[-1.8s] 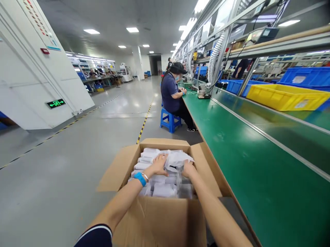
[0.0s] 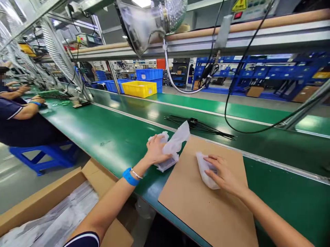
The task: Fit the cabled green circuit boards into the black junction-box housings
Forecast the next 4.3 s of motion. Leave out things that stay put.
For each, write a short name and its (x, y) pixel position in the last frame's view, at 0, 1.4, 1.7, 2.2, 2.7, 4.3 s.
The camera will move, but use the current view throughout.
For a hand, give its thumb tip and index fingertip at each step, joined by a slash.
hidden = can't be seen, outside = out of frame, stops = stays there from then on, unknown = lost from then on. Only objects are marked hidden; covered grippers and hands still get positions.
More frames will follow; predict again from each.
black junction-box housing: hidden (187, 153) (180, 160) stops
black junction-box housing: hidden (220, 197) (238, 224) stops
white wrapping sheet: (207, 170) (218, 100) (226, 126) (218, 154) hidden (188, 147)
white wrapping sheet: (173, 148) (167, 142) (172, 141) (163, 139) (161, 125) (173, 146)
white wrapping sheet: (160, 140) (153, 137) (153, 137) (153, 137) hidden (133, 138)
left hand: (171, 153)/(169, 144) (189, 166)/(191, 156) (174, 151)/(172, 137) (168, 151)/(163, 137) (165, 151)/(162, 144) (121, 138)/(123, 138)
right hand: (205, 170)/(202, 160) outside (212, 86)/(208, 88) (164, 130)/(165, 134) unknown

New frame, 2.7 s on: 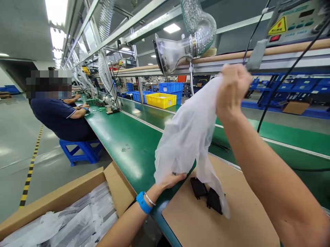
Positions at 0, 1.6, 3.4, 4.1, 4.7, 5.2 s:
black junction-box housing: (216, 200) (216, 200) (216, 200) (216, 200) (215, 196) (223, 175)
black junction-box housing: (199, 187) (199, 187) (199, 187) (199, 187) (201, 190) (207, 173)
black junction-box housing: outside outside outside outside outside (247, 232)
white wrapping sheet: (180, 141) (190, 164) hidden hidden hidden hidden
left hand: (182, 169)/(179, 160) (141, 147)/(143, 147) unknown

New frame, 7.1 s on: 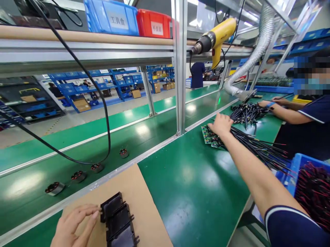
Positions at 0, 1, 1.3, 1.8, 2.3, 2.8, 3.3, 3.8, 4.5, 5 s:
green circuit board with black cables: (206, 129) (83, 235) (57, 201) (36, 185) (115, 220) (117, 216) (118, 216) (127, 216) (133, 221) (106, 226)
green circuit board with black cables: hidden (113, 202) (90, 188) (86, 171) (130, 233) (133, 231) (131, 236) (134, 230) (142, 235) (138, 246)
green circuit board with black cables: hidden (126, 191) (106, 188) (110, 169) outside outside outside outside outside outside
green circuit board with black cables: hidden hidden outside (96, 208) outside outside outside outside outside outside
right hand: (203, 120)/(206, 117) (165, 206)/(152, 162) (147, 188)/(158, 190) (124, 162)/(146, 166) unknown

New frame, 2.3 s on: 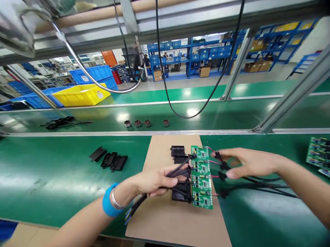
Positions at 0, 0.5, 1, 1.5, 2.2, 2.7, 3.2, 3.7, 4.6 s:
green circuit board with black cables: (200, 152) (194, 152) (193, 153) (198, 158) (199, 163) (183, 153) (181, 149) (179, 148) (177, 148)
green circuit board with black cables: (201, 167) (198, 167) (195, 169) (195, 168) (200, 175) (194, 177) stops
green circuit board with black cables: (202, 183) (202, 187) (197, 188) (193, 186) (201, 192) (194, 199) stops
green circuit board with black cables: (203, 200) (204, 192) (198, 194) (192, 194) (197, 196) (189, 202) hidden hidden hidden
left hand: (177, 182)/(186, 164) (189, 185)/(196, 174) (193, 193)/(198, 191) (190, 185)/(189, 191) (194, 192)/(193, 202) (180, 167)/(176, 154) (169, 149)/(172, 149) stops

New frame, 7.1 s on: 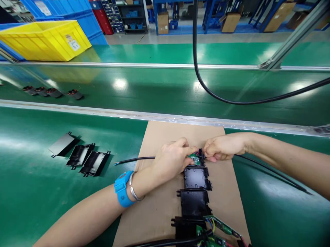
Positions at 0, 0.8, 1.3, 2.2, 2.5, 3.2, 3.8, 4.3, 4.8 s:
black junction-box housing: (194, 159) (192, 159) (193, 160) (199, 163) (196, 162) (196, 163) (199, 164) (198, 162) (196, 162)
left hand: (191, 160)/(198, 149) (196, 163)/(195, 151) (197, 163)/(196, 151) (190, 162)/(204, 151) (188, 172)/(191, 148) (192, 176)/(189, 156) (191, 172)/(187, 160) (186, 164)/(187, 157) (188, 168)/(186, 160)
right hand: (207, 157)/(214, 161) (212, 156)/(207, 157) (213, 158)/(216, 162) (214, 163)/(209, 164) (198, 157)/(194, 153) (194, 161)/(192, 160) (195, 160)/(191, 160) (193, 162)/(194, 159) (198, 155)/(193, 151)

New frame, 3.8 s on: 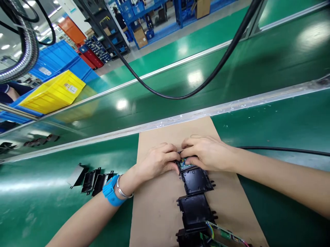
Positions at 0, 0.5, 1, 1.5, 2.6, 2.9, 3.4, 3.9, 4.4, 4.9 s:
green circuit board with black cables: (186, 163) (184, 161) (185, 163) (184, 163) (182, 156) (187, 156) stops
green circuit board with black cables: (227, 235) (227, 235) (227, 235) (227, 235) (227, 235) (226, 231) (198, 189) (196, 181) (195, 177) (201, 180)
black junction-box housing: (188, 163) (187, 161) (187, 161) (187, 162) (184, 156) (187, 156) stops
left hand: (183, 173)/(180, 161) (177, 166)/(177, 159) (179, 169)/(179, 161) (180, 170)/(180, 163) (168, 169)/(180, 158) (206, 241)/(201, 197) (181, 207)/(184, 199) (178, 188)/(179, 189) (177, 193)/(182, 193) (190, 186)/(193, 184)
right hand: (187, 159)/(184, 160) (186, 161)/(186, 158) (189, 153)/(183, 150) (184, 153)/(183, 153) (187, 157)/(189, 157) (224, 233)/(222, 223) (198, 194)/(183, 183) (202, 182)/(187, 182) (207, 188)/(195, 186) (205, 176)/(198, 172)

